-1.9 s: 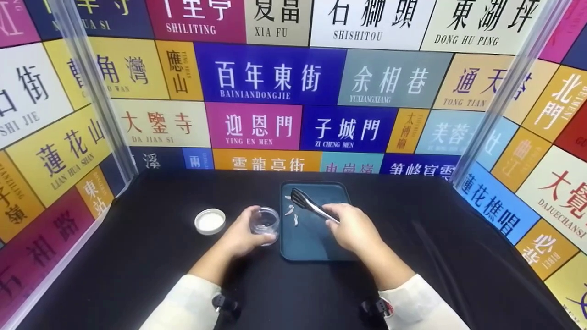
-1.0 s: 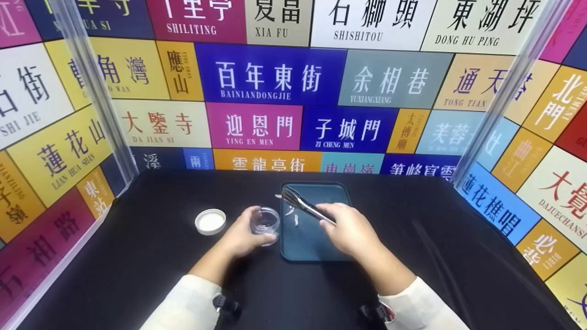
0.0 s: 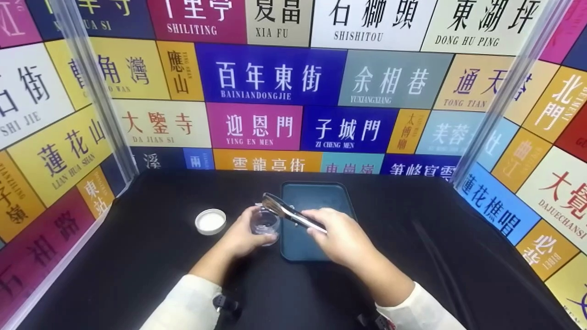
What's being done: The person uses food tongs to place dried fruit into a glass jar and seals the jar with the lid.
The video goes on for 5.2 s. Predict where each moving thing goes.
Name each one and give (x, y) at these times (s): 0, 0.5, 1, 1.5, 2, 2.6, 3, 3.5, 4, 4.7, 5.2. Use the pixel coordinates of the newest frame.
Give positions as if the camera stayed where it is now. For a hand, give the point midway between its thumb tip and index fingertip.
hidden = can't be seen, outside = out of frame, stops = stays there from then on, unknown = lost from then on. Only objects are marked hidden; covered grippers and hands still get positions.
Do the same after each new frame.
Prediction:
metal tongs with black tips: (293, 214) (292, 214) (292, 213) (299, 211) (310, 212) (317, 221) (318, 221) (321, 220) (322, 220) (317, 209) (307, 209)
pale dried fruit sliver: (297, 220) (297, 220) (297, 220) (297, 220) (297, 220) hidden hidden hidden hidden (293, 198) (280, 198)
right hand: (310, 216) (309, 217) (309, 216) (314, 213) (324, 212) (332, 220) (334, 221) (336, 222) (336, 221) (332, 211) (322, 212)

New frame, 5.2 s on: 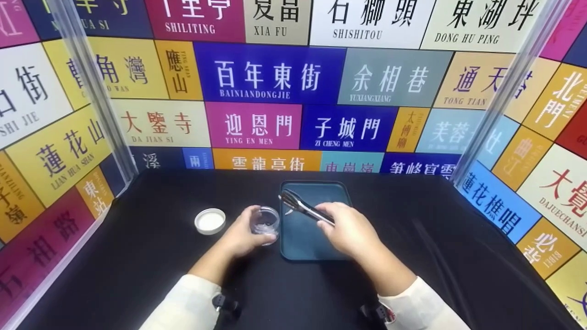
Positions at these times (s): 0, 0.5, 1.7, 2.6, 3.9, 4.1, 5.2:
metal tongs with black tips: (306, 208) (299, 212) (294, 212) (314, 207) (314, 216) (314, 212) (308, 201)
pale dried fruit sliver: (289, 212) (289, 212) (289, 212) (289, 212) (290, 209) (289, 204) (279, 190)
right hand: (322, 211) (314, 215) (306, 213) (329, 209) (327, 217) (329, 214) (324, 205)

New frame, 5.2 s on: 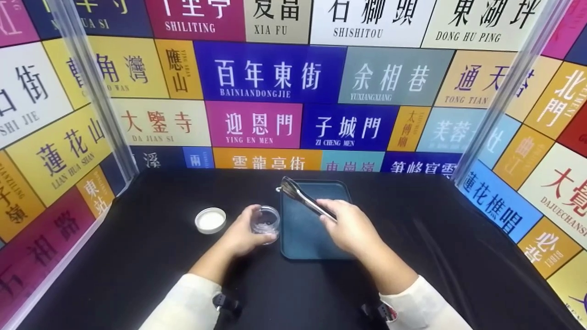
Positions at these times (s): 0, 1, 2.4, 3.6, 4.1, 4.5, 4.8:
metal tongs with black tips: (308, 201) (291, 211) (326, 193) (395, 202) stops
pale dried fruit sliver: (279, 189) (257, 203) hidden hidden hidden hidden hidden
right hand: (324, 204) (308, 215) (341, 195) (405, 201) (410, 206) (410, 208) (410, 199)

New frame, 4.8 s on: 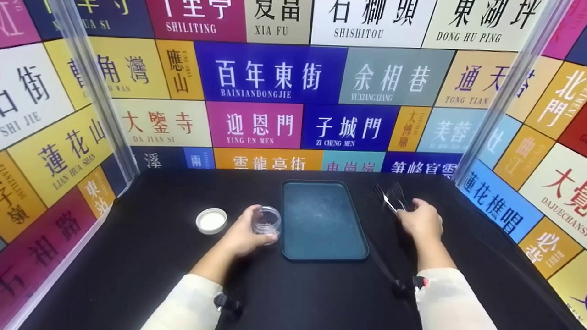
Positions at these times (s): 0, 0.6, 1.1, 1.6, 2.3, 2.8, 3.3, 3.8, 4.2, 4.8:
white round jar lid: (211, 220) (211, 220) (211, 220) (211, 220) (211, 220) (211, 220) (213, 219) (212, 219) (217, 216) (228, 213)
left hand: (274, 217) (274, 217) (274, 218) (271, 218) (267, 219) (246, 206) (222, 198) (219, 209) (221, 209) (235, 203)
right hand: (411, 200) (367, 189) (324, 200) (290, 207) (274, 215) stops

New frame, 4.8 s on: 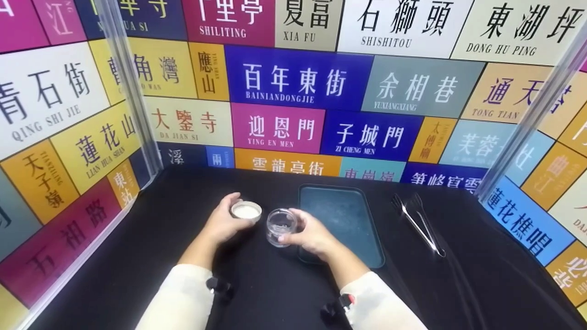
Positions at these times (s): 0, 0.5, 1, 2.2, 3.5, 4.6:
clear glass jar: (282, 227) (281, 230) (284, 222) (288, 214) (287, 218) (288, 219)
white round jar lid: (246, 212) (248, 210) (251, 204) (270, 203) (274, 214) (276, 215)
left hand: (253, 203) (257, 202) (257, 198) (276, 196) (281, 208) (284, 211)
right hand: (289, 220) (286, 224) (288, 214) (290, 208) (285, 213) (285, 214)

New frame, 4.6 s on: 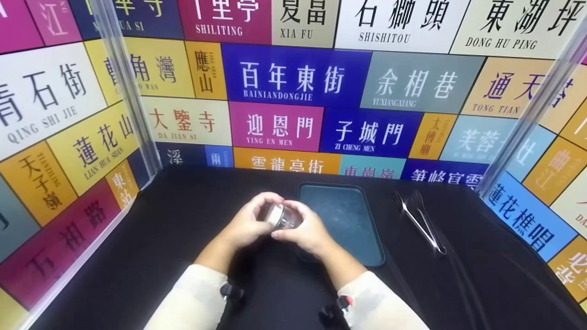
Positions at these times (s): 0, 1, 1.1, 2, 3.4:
white round jar lid: (274, 214) (274, 216) (274, 216) (278, 200) (281, 214)
right hand: (284, 213) (283, 214) (283, 214) (292, 201) (293, 214)

